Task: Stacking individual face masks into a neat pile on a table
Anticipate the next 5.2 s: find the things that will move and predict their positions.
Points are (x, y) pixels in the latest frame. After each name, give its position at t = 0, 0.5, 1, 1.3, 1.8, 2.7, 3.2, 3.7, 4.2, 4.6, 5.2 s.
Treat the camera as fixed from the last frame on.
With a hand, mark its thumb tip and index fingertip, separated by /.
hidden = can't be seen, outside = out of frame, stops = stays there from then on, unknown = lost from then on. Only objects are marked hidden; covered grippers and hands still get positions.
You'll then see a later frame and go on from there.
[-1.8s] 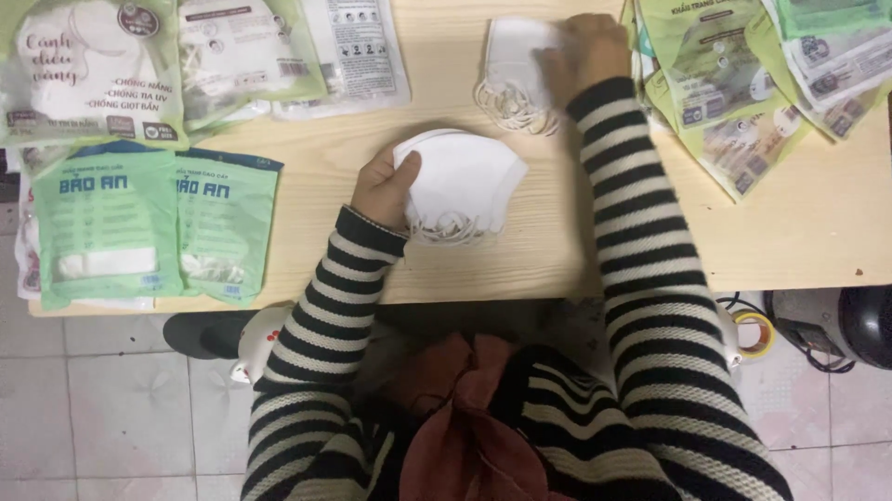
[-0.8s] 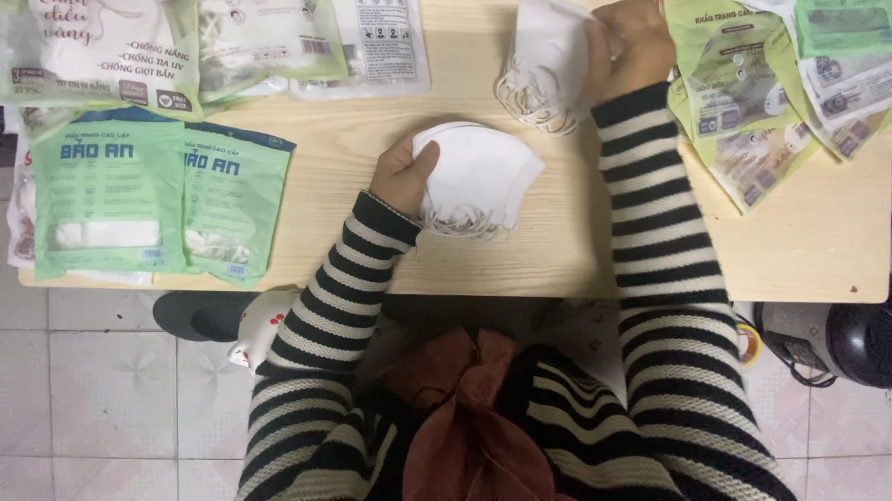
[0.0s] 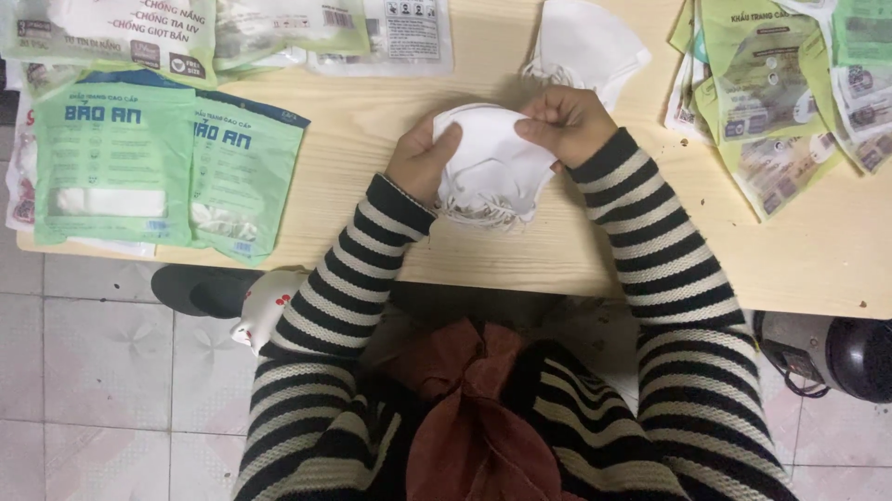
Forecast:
white face mask: (588, 47) (588, 47) (578, 25) (549, 74) (491, 149) hidden hidden hidden hidden hidden hidden
white face mask: hidden hidden hidden hidden (588, 52) (579, 45) (565, 51) (499, 159) hidden hidden hidden
left hand: (458, 126)/(469, 111) (462, 132)/(473, 115) (461, 134)/(473, 119) (457, 130)/(470, 115) (440, 114)/(463, 113) (464, 133)/(476, 120) (465, 146)/(480, 115) (466, 126)/(480, 136) (467, 135)/(483, 135) (465, 134)/(477, 121) (462, 135)/(477, 116)
right hand: (514, 124)/(524, 127) (585, 49)/(624, 3) (606, 24)/(609, 22) (562, 75)/(579, 61) (501, 145)/(516, 123) (579, 54)/outside (597, 38)/(608, 41) (514, 128)/(523, 125) (579, 54)/(622, 5) (596, 49)/(608, 32) (614, 20)/(614, 7)

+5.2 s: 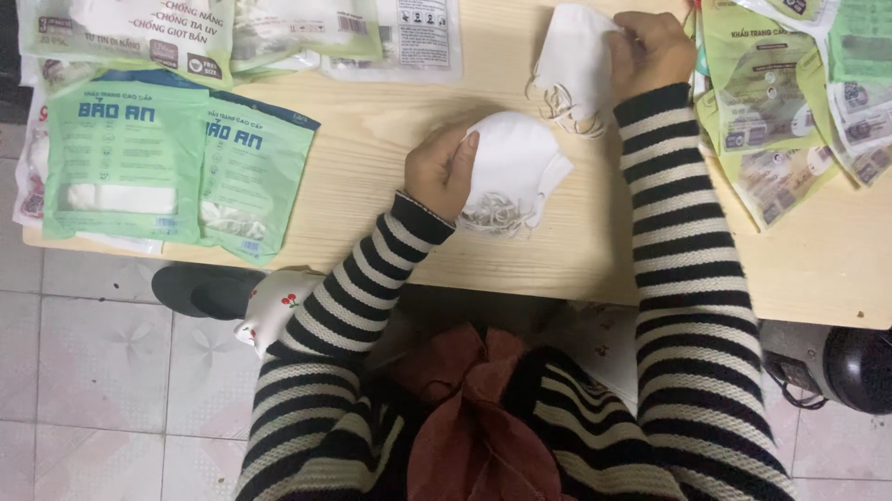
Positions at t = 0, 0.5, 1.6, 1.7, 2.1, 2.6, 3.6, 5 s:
white face mask: (578, 60) (565, 70) (508, 160) hidden hidden hidden hidden hidden
white face mask: hidden hidden (580, 65) (575, 64) (587, 60) (520, 147) (508, 161) hidden
left hand: (471, 139)/(486, 121) (454, 125)/(474, 127) (461, 131)/(481, 132) (463, 132)/(480, 130) (460, 131)/(478, 134) (457, 127)/(478, 126) (463, 124)/(488, 121) (471, 143)/(485, 132)
right hand: (617, 33)/(618, 20) (618, 23)/(621, 32) (585, 71)/(622, 17) (590, 68)/(612, 35) (622, 31)/(639, 22) (539, 122)/(541, 108) (521, 135)/(533, 133) (598, 67)/(609, 68)

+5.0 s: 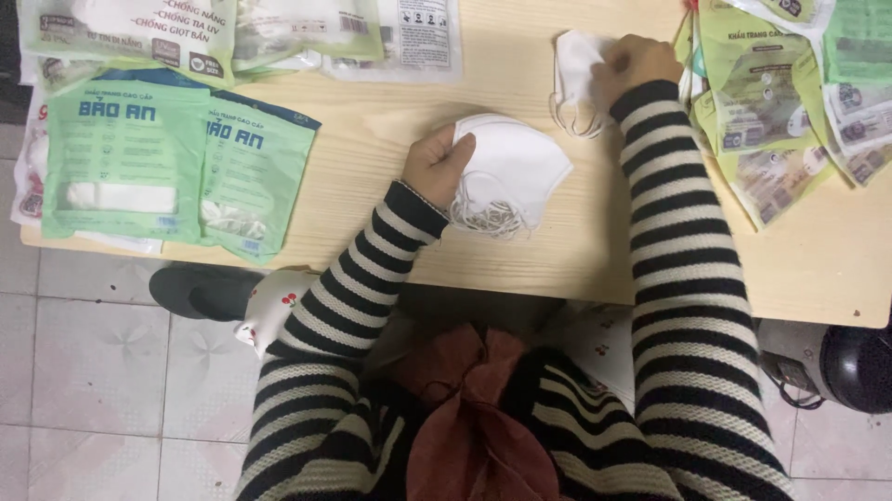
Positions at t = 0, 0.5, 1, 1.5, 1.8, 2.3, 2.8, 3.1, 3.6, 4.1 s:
stack of white face masks: (506, 171) (503, 175) (507, 172) (508, 168) (503, 164) (504, 170) (495, 180) (578, 77) (576, 93) (581, 78)
small stack of white face masks: hidden hidden hidden hidden hidden hidden (433, 91) (457, 123) (475, 139) (486, 155)
white face mask: (583, 70) (543, 151) (511, 157) hidden hidden hidden hidden hidden hidden hidden
white face mask: hidden (592, 66) (592, 66) (581, 78) (596, 82) (507, 151) hidden hidden hidden hidden
left hand: (472, 136)/(486, 126) (475, 138)/(486, 120) (469, 137)/(478, 131) (461, 133)/(474, 121) (462, 130)/(469, 121) (464, 132)/(476, 129) (372, 88)/(386, 90) (396, 98)/(410, 99) (425, 106)/(439, 107) (455, 131)/(465, 106)
right hand: (595, 64)/(607, 65) (548, 133)/(556, 128) (588, 59)/(605, 63) (600, 65)/(614, 53) (615, 56)/(626, 43) (526, 126)/(535, 120) (498, 184)/(503, 117) (585, 89)/(642, 7) (557, 139)/(589, 64) (567, 132)/(594, 71)

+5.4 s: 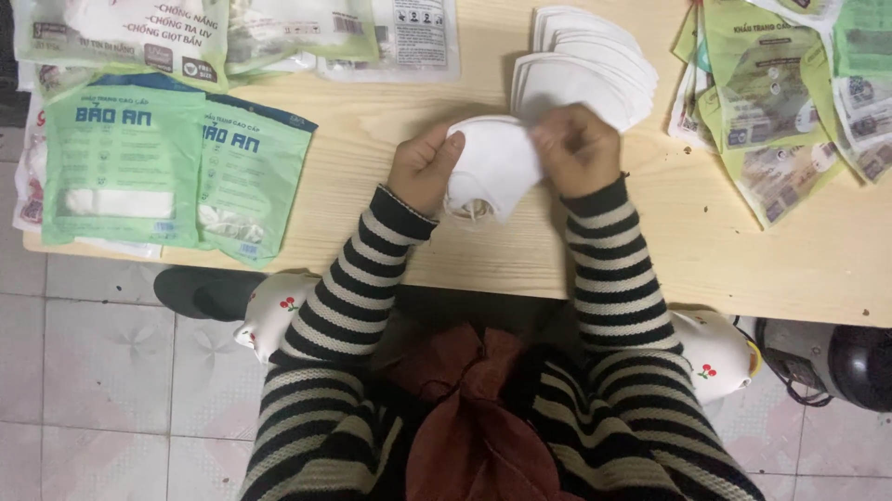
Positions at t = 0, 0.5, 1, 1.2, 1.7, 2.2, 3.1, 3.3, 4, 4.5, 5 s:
small stack of white face masks: (489, 166) (494, 165) (493, 163) (492, 163) (467, 155) (473, 159) (494, 165) (494, 166) (478, 157) (477, 156) (488, 169)
white face mask: (569, 90) (569, 90) (563, 100) (564, 99) (538, 131) (496, 158) hidden hidden hidden hidden hidden
white face mask: hidden hidden hidden hidden hidden (565, 96) (565, 96) (565, 96) (573, 108) (577, 109) (493, 166)
left hand: (459, 134)/(475, 126) (457, 134)/(476, 128) (456, 130)/(474, 128) (455, 130)/(471, 131) (434, 117)/(450, 111) (435, 118)/(455, 111) (456, 130)/(474, 125) (456, 131)/(474, 128) (442, 124)/(457, 114) (443, 125)/(456, 116) (460, 130)/(474, 119)
right hand: (531, 122)/(541, 125) (564, 110)/(601, 70) (570, 107)/(594, 81) (588, 89)/(594, 84) (555, 107)/(555, 113) (521, 134)/(530, 137) (573, 107)/(603, 62) (569, 108)/(598, 69) (598, 92)/(619, 81) (622, 83)/(627, 86) (516, 134)/(522, 129)

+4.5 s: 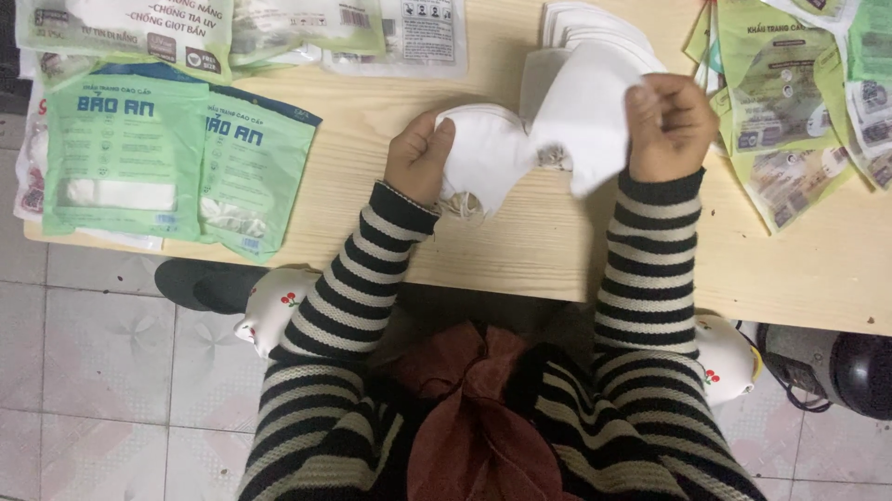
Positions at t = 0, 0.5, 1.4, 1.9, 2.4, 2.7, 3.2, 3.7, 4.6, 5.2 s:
small stack of white face masks: (484, 156) (495, 170) (492, 162) (484, 160) (500, 176) (502, 172) (503, 173) (508, 172) (519, 159) (504, 154)
white face mask: (588, 111) (500, 167) hidden hidden hidden hidden hidden hidden hidden hidden
white face mask: hidden (590, 89) (590, 100) (523, 162) (505, 173) hidden hidden hidden hidden hidden
white face mask: hidden hidden hidden hidden (572, 98) (572, 98) (572, 98) (579, 108) (529, 153) hidden
white face mask: hidden hidden hidden hidden hidden hidden hidden hidden (600, 82) (532, 144)
left hand: (450, 124)/(464, 114) (468, 129)/(482, 118) (459, 130)/(470, 116) (451, 116)/(465, 105) (472, 132)/(485, 124) (469, 136)/(484, 121) (469, 138)/(483, 122) (468, 131)/(475, 118) (488, 128)/(494, 109) (476, 121)/(489, 100)
right hand: (635, 86)/(639, 88) (524, 134)/(530, 129) (649, 82)/(646, 89) (548, 128)/(562, 121) (533, 118)/(539, 117) (577, 115)/(613, 74) (582, 121)/(610, 79) (601, 99)/(612, 81) (658, 68)/(641, 62) (567, 107)/(576, 112)

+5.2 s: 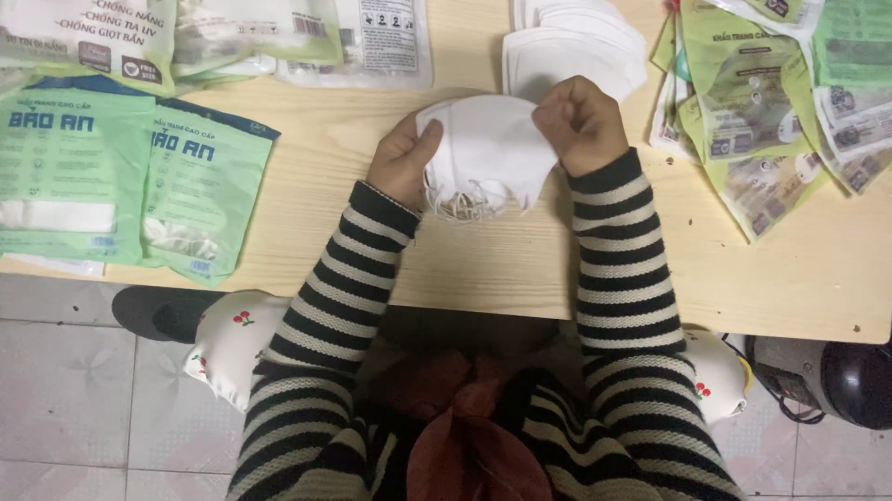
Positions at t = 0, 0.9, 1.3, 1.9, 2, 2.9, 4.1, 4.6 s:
small stack of white face masks: (471, 159) (482, 160) (477, 151) (477, 170) (483, 170) (472, 171) (486, 168) (481, 180)
white face mask: hidden (555, 77) (592, 63) (487, 158) (493, 159) hidden hidden hidden
white face mask: hidden hidden hidden (554, 72) (554, 72) (571, 78) (492, 154) hidden
left hand: (438, 124)/(452, 103) (445, 140)/(429, 82) (441, 134)/(454, 118) (451, 135)/(465, 126) (450, 134)/(466, 128) (440, 132)/(450, 131) (442, 127)/(464, 115) (451, 142)/(469, 134)
right hand: (535, 107)/(544, 112) (564, 94)/(602, 48) (644, 52)/(652, 62) (512, 125)/(518, 126) (571, 85)/(569, 82) (615, 65)/(629, 72) (578, 74)/(600, 51) (563, 102)/(623, 27)

